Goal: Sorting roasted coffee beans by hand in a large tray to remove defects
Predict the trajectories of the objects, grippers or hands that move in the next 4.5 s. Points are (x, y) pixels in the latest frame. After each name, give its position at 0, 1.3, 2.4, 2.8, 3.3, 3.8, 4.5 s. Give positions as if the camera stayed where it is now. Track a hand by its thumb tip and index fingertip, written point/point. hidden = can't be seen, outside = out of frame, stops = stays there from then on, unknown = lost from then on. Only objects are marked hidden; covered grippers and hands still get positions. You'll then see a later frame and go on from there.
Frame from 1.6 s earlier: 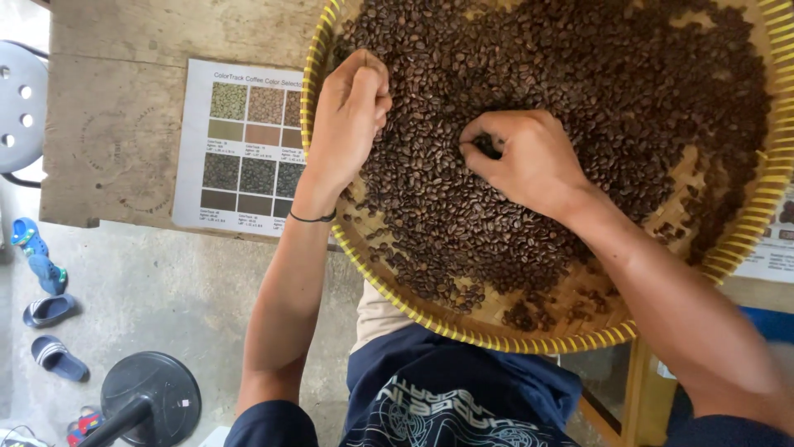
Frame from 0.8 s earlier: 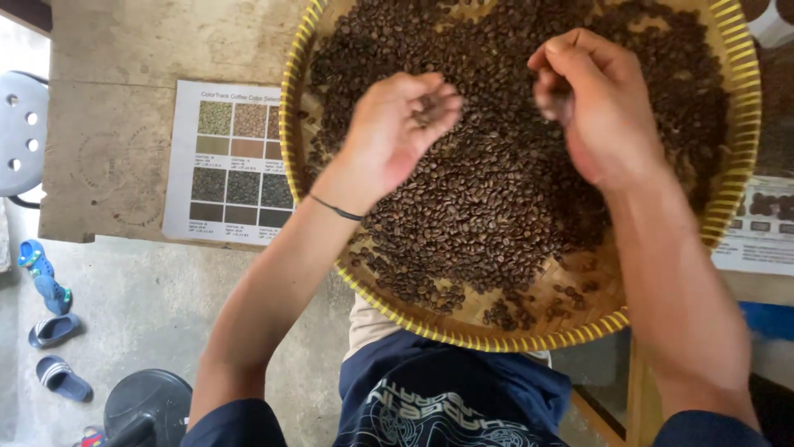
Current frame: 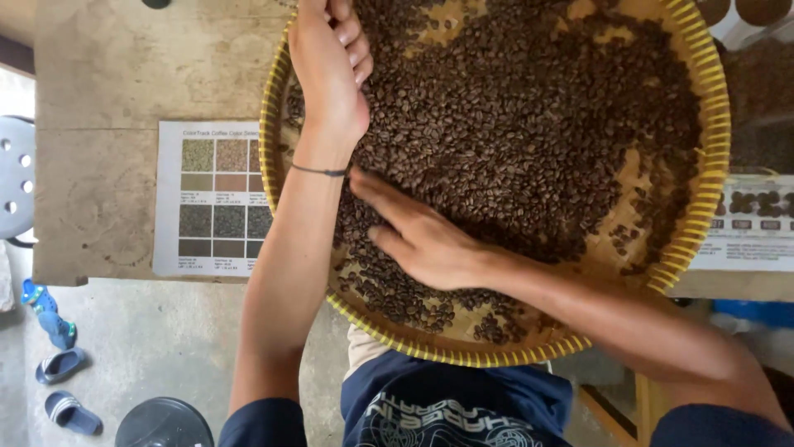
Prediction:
left hand: outside/(339, 25) (409, 57)/(426, 66) (446, 69)/(460, 81) (448, 63)/(471, 87) (421, 77)/(449, 70) (472, 130)/(478, 131) (437, 121)/(453, 124)
right hand: (375, 231)/(352, 177) (550, 62)/(540, 26) (483, 95)/(484, 86) (485, 69)/(469, 45) (470, 84)/(472, 73) (516, 73)/(522, 74) (492, 123)/(485, 121)

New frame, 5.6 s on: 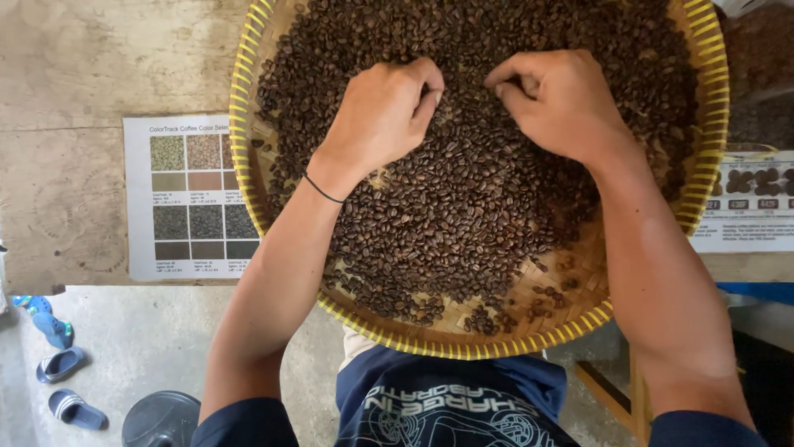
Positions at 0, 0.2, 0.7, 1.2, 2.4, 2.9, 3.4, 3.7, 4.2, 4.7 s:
small handful of defective coffee beans: hidden hidden hidden hidden (520, 121) (504, 103) hidden hidden hidden hidden
left hand: (428, 90)/(437, 99) (425, 82)/(432, 87) (397, 100)/(379, 88) (398, 71)/(389, 80) (560, 121)/(535, 88) (508, 71)/(536, 12) (487, 52)/(541, 27) (535, 115)/(540, 57) (528, 157)/(531, 84) (504, 147)/(515, 84)
right hand: (497, 92)/(486, 90) (485, 110)/(480, 106) (469, 110)/(467, 101) (419, 178)/(412, 169) (511, 78)/(465, 84) (526, 60)/(484, 59) (513, 62)/(521, 102) (664, 39)/(652, 132) outside (605, 79)/(629, 22)

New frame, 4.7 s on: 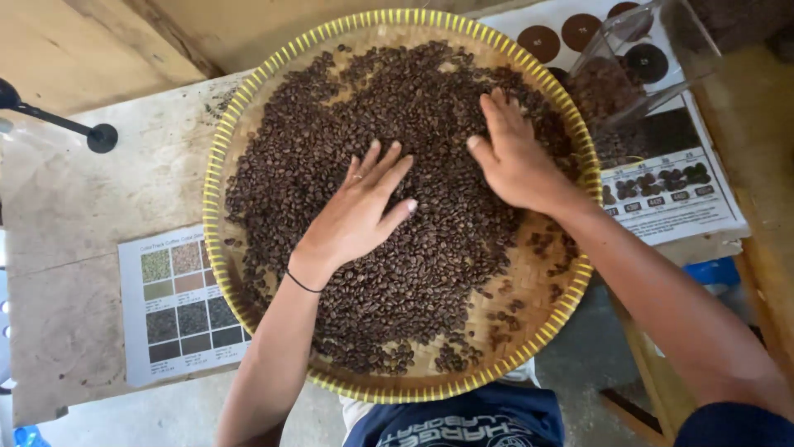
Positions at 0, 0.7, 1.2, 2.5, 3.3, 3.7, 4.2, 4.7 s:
pile of roasted coffee beans: (395, 201) (393, 200) (394, 202) (394, 208) (394, 216) (388, 216) (388, 217) (393, 213)
left hand: (413, 203)/(411, 156) (351, 154)/(333, 119) (340, 157)/(332, 122) (357, 167)/(334, 124) (384, 251)/(380, 204) (349, 238)/(352, 200) (335, 211)/(350, 180) (384, 250)/(375, 204)
right hand: (469, 140)/(479, 98) (384, 259)/(359, 225) (440, 100)/(428, 86) (447, 239)/(419, 202) (453, 255)/(433, 241) (399, 218)/(377, 212) (368, 196)/(343, 192) (436, 110)/(415, 111)

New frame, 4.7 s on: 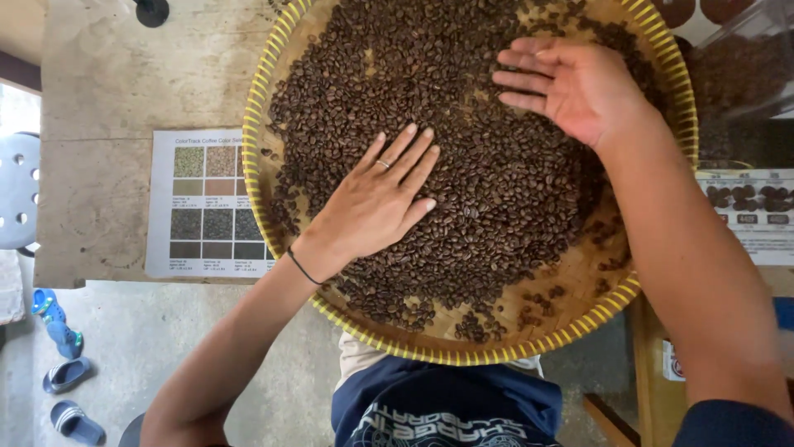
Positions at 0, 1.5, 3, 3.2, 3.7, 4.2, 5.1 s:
left hand: (436, 202)/(439, 150) (438, 107)/(452, 107) (449, 104)/(467, 104) (438, 82)/(454, 97) (429, 90)/(425, 126) (411, 158)/(422, 160) (403, 65)/(399, 86)
right hand: (537, 55)/(512, 51) (468, 111)/(465, 99) (451, 104)/(449, 92) (449, 108)/(436, 90) (422, 177)/(414, 167) (452, 131)/(454, 126) (430, 156)/(425, 149)

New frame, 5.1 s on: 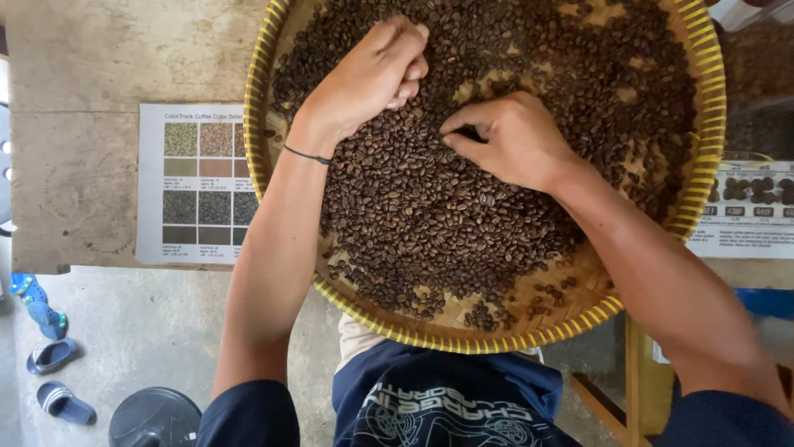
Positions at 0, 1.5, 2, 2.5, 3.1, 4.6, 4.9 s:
left hand: (424, 37)/(418, 61) (387, 106)/(392, 106) (384, 106)/(388, 106) (383, 137)/(385, 133) (427, 136)/(438, 137) (459, 63)/(436, 94) (460, 59)/(450, 86)
right hand: (447, 139)/(441, 132) (430, 109)/(424, 97) (430, 117)/(441, 113) (479, 70)/(458, 76) (466, 143)/(463, 142) (494, 116)/(489, 118) (478, 136)/(475, 127)

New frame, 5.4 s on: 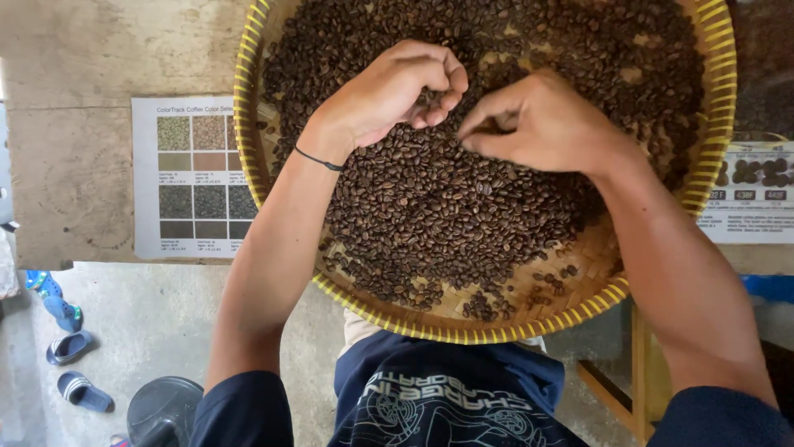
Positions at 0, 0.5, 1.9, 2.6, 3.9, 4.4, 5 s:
left hand: (443, 87)/(456, 94) (447, 95)/(456, 102) (449, 172)/(454, 171) (428, 33)/(433, 32) (396, 25)/(392, 45) outside/(370, 32) outside/(355, 6)
right hand: (467, 145)/(458, 140) (486, 109)/(481, 109) (502, 86)/(502, 91) (445, 194)/(430, 188) (425, 100)/(416, 96) (397, 158)/(396, 157) (533, 35)/outside

